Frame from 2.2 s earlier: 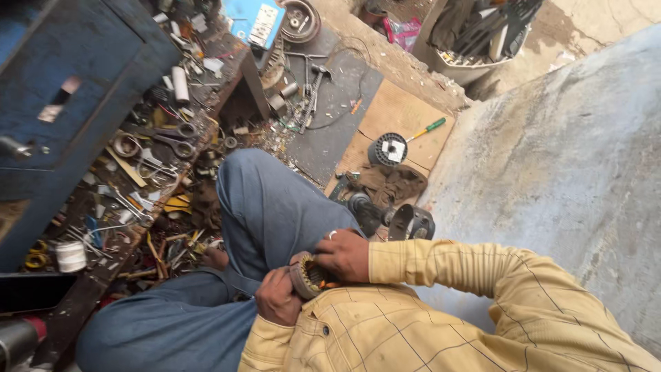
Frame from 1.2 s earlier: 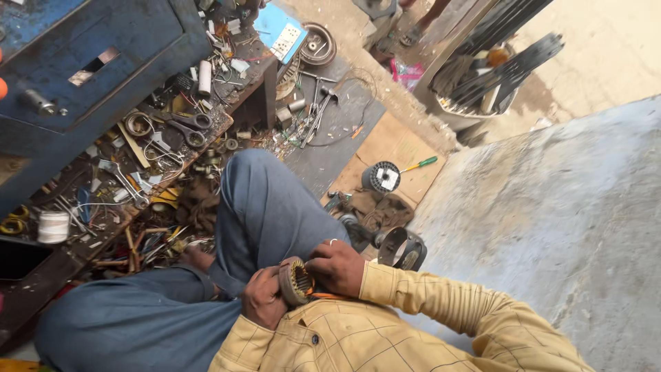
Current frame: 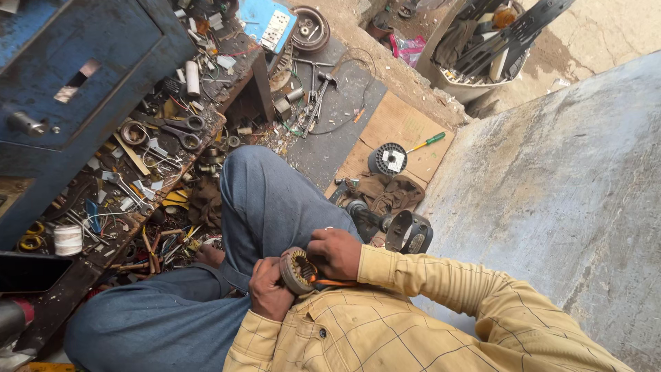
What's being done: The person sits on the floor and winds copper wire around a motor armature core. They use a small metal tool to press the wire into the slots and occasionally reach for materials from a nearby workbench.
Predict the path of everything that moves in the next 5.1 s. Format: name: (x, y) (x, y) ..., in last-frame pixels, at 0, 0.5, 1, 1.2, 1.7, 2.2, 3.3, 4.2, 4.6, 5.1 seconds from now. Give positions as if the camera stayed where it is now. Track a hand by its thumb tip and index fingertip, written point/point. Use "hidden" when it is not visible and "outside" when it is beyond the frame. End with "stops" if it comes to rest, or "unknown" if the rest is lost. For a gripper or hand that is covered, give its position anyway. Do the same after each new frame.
right hand: (316, 265)/(315, 258) (318, 264)/(314, 258) (316, 267)/(313, 260) (319, 254)/(319, 251) (312, 255)/(310, 248) (311, 251)/(304, 244) (317, 254)/(305, 249) (312, 250)/(310, 245) stops

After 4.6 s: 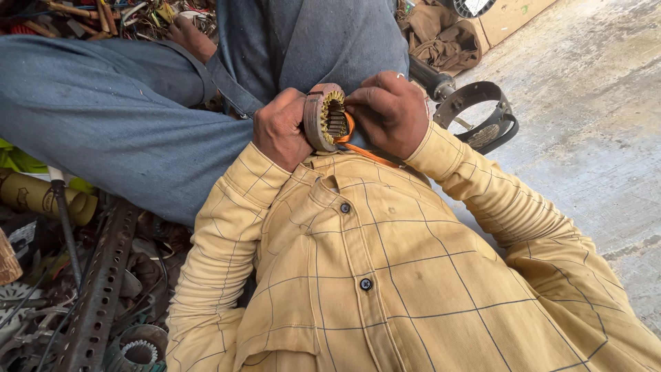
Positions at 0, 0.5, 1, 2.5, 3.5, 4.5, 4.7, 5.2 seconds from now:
ring-shaped motor core with copper wire: (326, 118) (325, 113) (323, 117) (328, 113) (329, 116) (326, 117) (327, 120) (335, 134)
left hand: (325, 111)/(314, 111) (319, 111)/(303, 110) (313, 108)/(299, 110) (323, 113)/(308, 113) (328, 116)/(307, 113) (305, 117)/(303, 106) (307, 118)/(307, 107) (319, 120)/(318, 118)
right hand: (354, 110)/(350, 99) (358, 108)/(349, 100) (351, 110)/(348, 100) (356, 106)/(349, 94) (351, 109)/(349, 96) (349, 100)/(357, 93) (347, 105)/(354, 94) (349, 126)/(346, 116)

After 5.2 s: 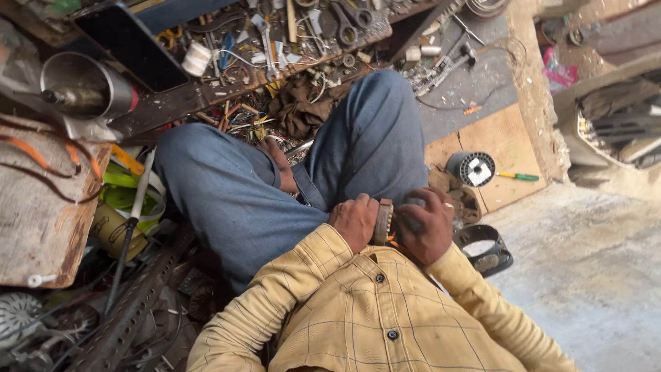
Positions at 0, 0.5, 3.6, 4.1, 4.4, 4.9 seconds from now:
right hand: (398, 217)/(400, 209) (398, 231)/(398, 223) (402, 242)/(392, 228) (392, 244)/(383, 231) (392, 243)/(384, 229) (392, 237)/(383, 224)

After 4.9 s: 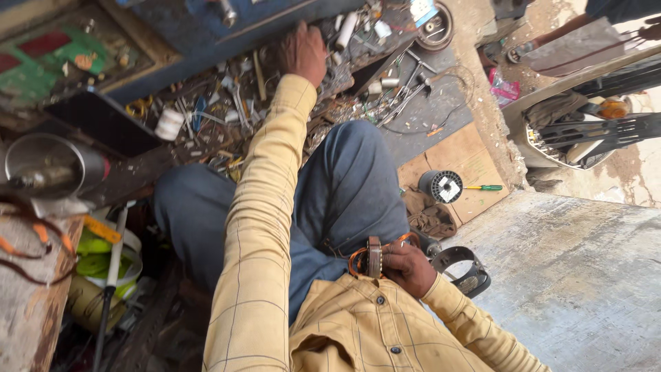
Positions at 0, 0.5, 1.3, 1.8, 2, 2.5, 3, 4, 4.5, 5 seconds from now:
ring-shaped motor core with copper wire: (374, 257) (369, 263) (356, 267) (360, 258) stops
dark-handled scissors: (307, 78) (307, 78) (307, 78) (307, 78) (311, 60) (360, 137) (431, 248) (400, 228) (400, 231) (400, 236)
brown insulation strip: hidden hidden (405, 230) (379, 211) (388, 219) (390, 216) (387, 196) (383, 197) (396, 187) (392, 188)
left hand: (321, 45)/(316, 46) (326, 44)/(322, 29) (395, 233)/(398, 222) (372, 216)/(372, 206) (379, 221)/(381, 211) (380, 220)/(382, 211) (372, 197)/(375, 189) stops
right hand: (383, 273)/(373, 262) (379, 276)/(372, 266) (388, 275)/(380, 271) (332, 92)/(324, 81) (319, 74)/(323, 68) (366, 93)/(367, 57) (449, 277)/(423, 238) (407, 264)/(391, 227) (412, 270)/(393, 232) (412, 275)/(394, 235)

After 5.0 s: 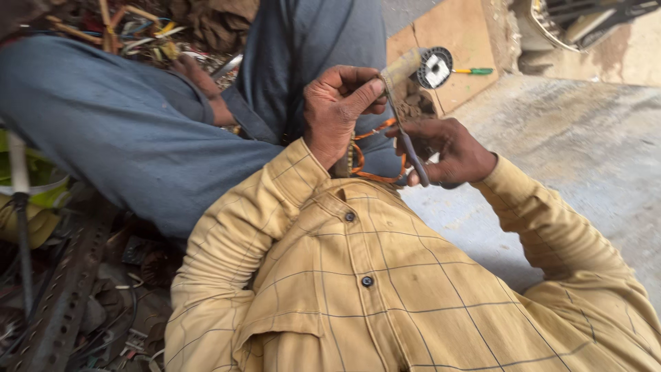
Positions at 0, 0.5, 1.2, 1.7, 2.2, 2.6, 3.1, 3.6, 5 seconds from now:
dark-handled scissors: (404, 136) (473, 82) (478, 82) (406, 133) (400, 128) (402, 128) (394, 134) (396, 135) (402, 130)
brown insulation strip: (398, 70) (409, 86) (407, 81) (407, 76) (412, 86) (414, 89) (408, 91) (400, 86) (405, 82)
left hand: (376, 84)/(374, 76) (380, 98)/(380, 73) (382, 89)/(386, 77) (379, 86)/(379, 74) (382, 90)/(371, 72) (385, 96)/(375, 75) (390, 98)/(393, 82) (383, 95)/(388, 84) (381, 88)/(380, 80)
right hand: (412, 184)/(393, 136) (435, 125)/(454, 90) (437, 127)/(446, 90) (403, 184)/(393, 133) (394, 178)/(387, 137) (392, 174)/(385, 131) (387, 177)/(382, 142) (385, 178)/(377, 137) (393, 179)/(386, 137)

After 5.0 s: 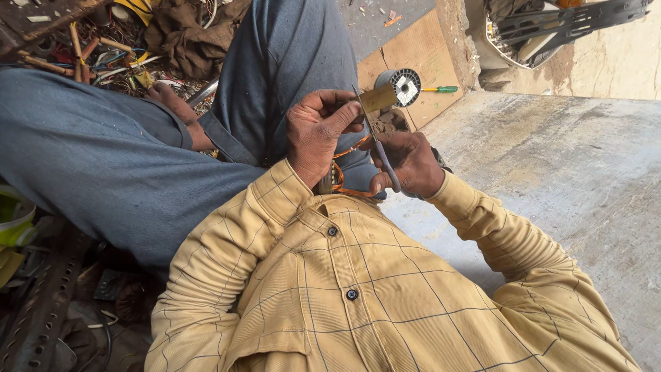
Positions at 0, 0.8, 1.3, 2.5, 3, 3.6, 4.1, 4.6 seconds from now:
dark-handled scissors: (377, 143) (372, 145) (382, 155) (387, 158) (386, 155) (375, 158) (416, 146) outside
brown insulation strip: (376, 99) (373, 110) (361, 100) (368, 111) (376, 119) (372, 120) (349, 104) (355, 111)
left hand: (354, 106)/(353, 98) (366, 117)/(365, 107) (349, 104)/(352, 100) (356, 115)/(357, 108) (362, 115)/(363, 110) (370, 121)/(369, 115) (343, 103)/(346, 100) (352, 113)/(358, 111)
right hand: (374, 190)/(364, 151) (368, 190)/(359, 143) (381, 199)/(386, 163) (375, 195)/(372, 153) (380, 197)/(371, 151) (368, 201)/(367, 162) (422, 186)/(409, 153) outside

